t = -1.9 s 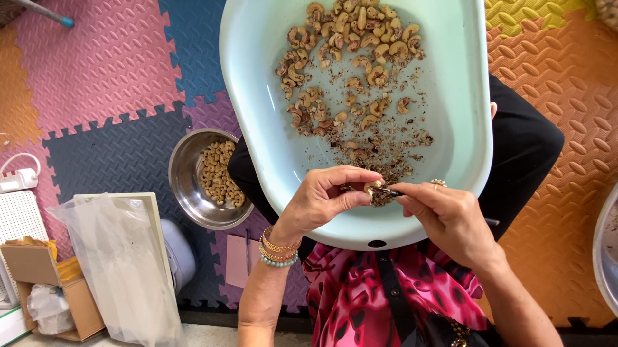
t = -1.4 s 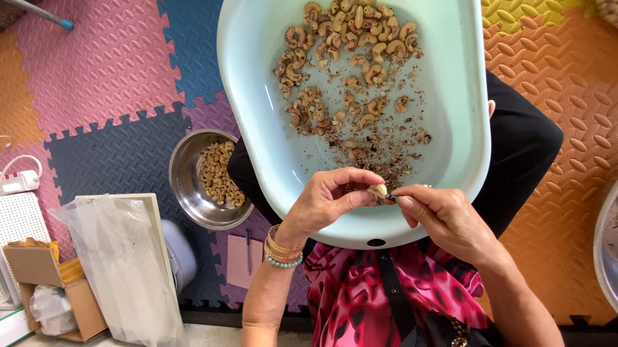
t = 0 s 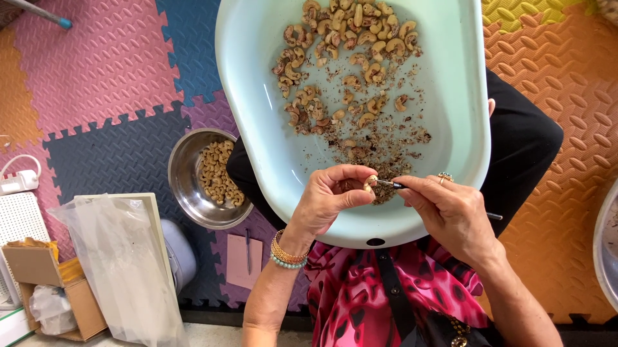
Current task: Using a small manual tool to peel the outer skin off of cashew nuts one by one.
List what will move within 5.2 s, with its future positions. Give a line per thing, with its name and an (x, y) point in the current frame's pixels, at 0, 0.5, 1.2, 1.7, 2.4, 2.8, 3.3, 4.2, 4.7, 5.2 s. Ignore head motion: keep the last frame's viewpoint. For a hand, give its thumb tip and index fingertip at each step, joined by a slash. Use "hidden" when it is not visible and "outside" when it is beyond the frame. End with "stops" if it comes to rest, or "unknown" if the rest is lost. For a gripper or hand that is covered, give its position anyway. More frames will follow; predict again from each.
black-handled peeling knife: (402, 187) (402, 188) (398, 193) (403, 190) (401, 191) (398, 192) (399, 192) (406, 187) (414, 187) (424, 170)
curved cashew nut: (371, 183) (371, 182) (370, 182) (372, 183) (371, 186) (373, 187) (373, 184) (379, 186) stops
left hand: (373, 198)/(370, 173) (373, 199)/(370, 172) (376, 199)/(369, 172) (377, 203)/(371, 175) (373, 203)/(371, 177) (376, 203)/(374, 177) (378, 202)/(373, 174) (385, 205)/(378, 178) (374, 184)/(382, 182) (373, 184)/(378, 179)
right hand: (408, 190)/(399, 182) (408, 191)/(399, 183) (401, 193)/(396, 185) (407, 190)/(400, 182) (405, 192)/(398, 185) (407, 194)/(396, 190) (404, 193)/(400, 185) (389, 187)/(388, 169) (393, 184)/(392, 180) (410, 179)/(400, 172)

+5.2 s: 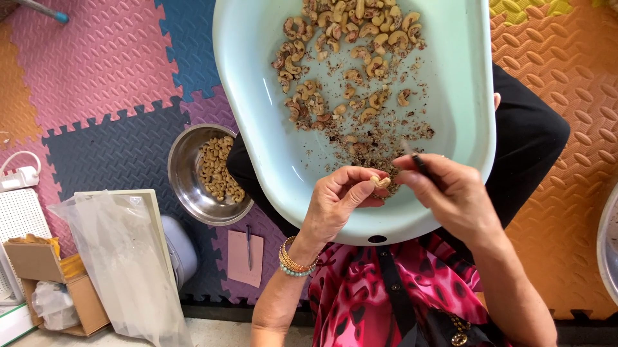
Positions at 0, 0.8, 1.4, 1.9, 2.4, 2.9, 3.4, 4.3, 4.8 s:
black-handled peeling knife: (423, 168) (442, 168) (429, 171) (395, 176) (400, 176) (396, 175) (397, 174) (394, 186) (395, 190)
pale cashew nut: (340, 111) (340, 111) (349, 145) (353, 159) (228, 169) (272, 170) (318, 172) (361, 180) (366, 180)
left hand: (371, 182)/(376, 177) (308, 145)/(308, 140) (343, 151)/(349, 133) (358, 172)/(357, 147) (242, 171)/(235, 157) (217, 189)/(213, 186) (332, 181)/(320, 162) (375, 194)/(363, 172) (378, 194)/(362, 171)
right hand: (408, 177)/(399, 170) (427, 182)/(420, 166) (417, 185)/(410, 168) (401, 184)/(388, 176) (405, 184)/(396, 173) (400, 183)/(390, 172) (405, 182)/(392, 172) (380, 193)/(377, 177) (378, 191)/(378, 183)

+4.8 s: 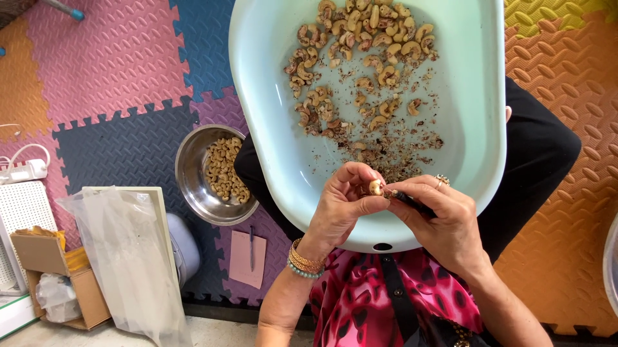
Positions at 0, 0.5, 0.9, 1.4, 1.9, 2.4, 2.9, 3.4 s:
pale cashew nut: (376, 187) (377, 192) (375, 194) (377, 193) (384, 196) (375, 180) stops
left hand: (388, 201)/(372, 177) (390, 210)/(374, 183) (391, 211)/(370, 185) (385, 206)/(371, 186) (382, 202)/(374, 189) (375, 192)/(361, 186) (373, 191)/(351, 191) (373, 191)/(350, 194)
right hand: (388, 199)/(388, 190) (390, 200)/(388, 191) (387, 202)/(384, 190) (388, 202)/(384, 192) (399, 191)/(393, 183) (404, 201)/(392, 187) stops

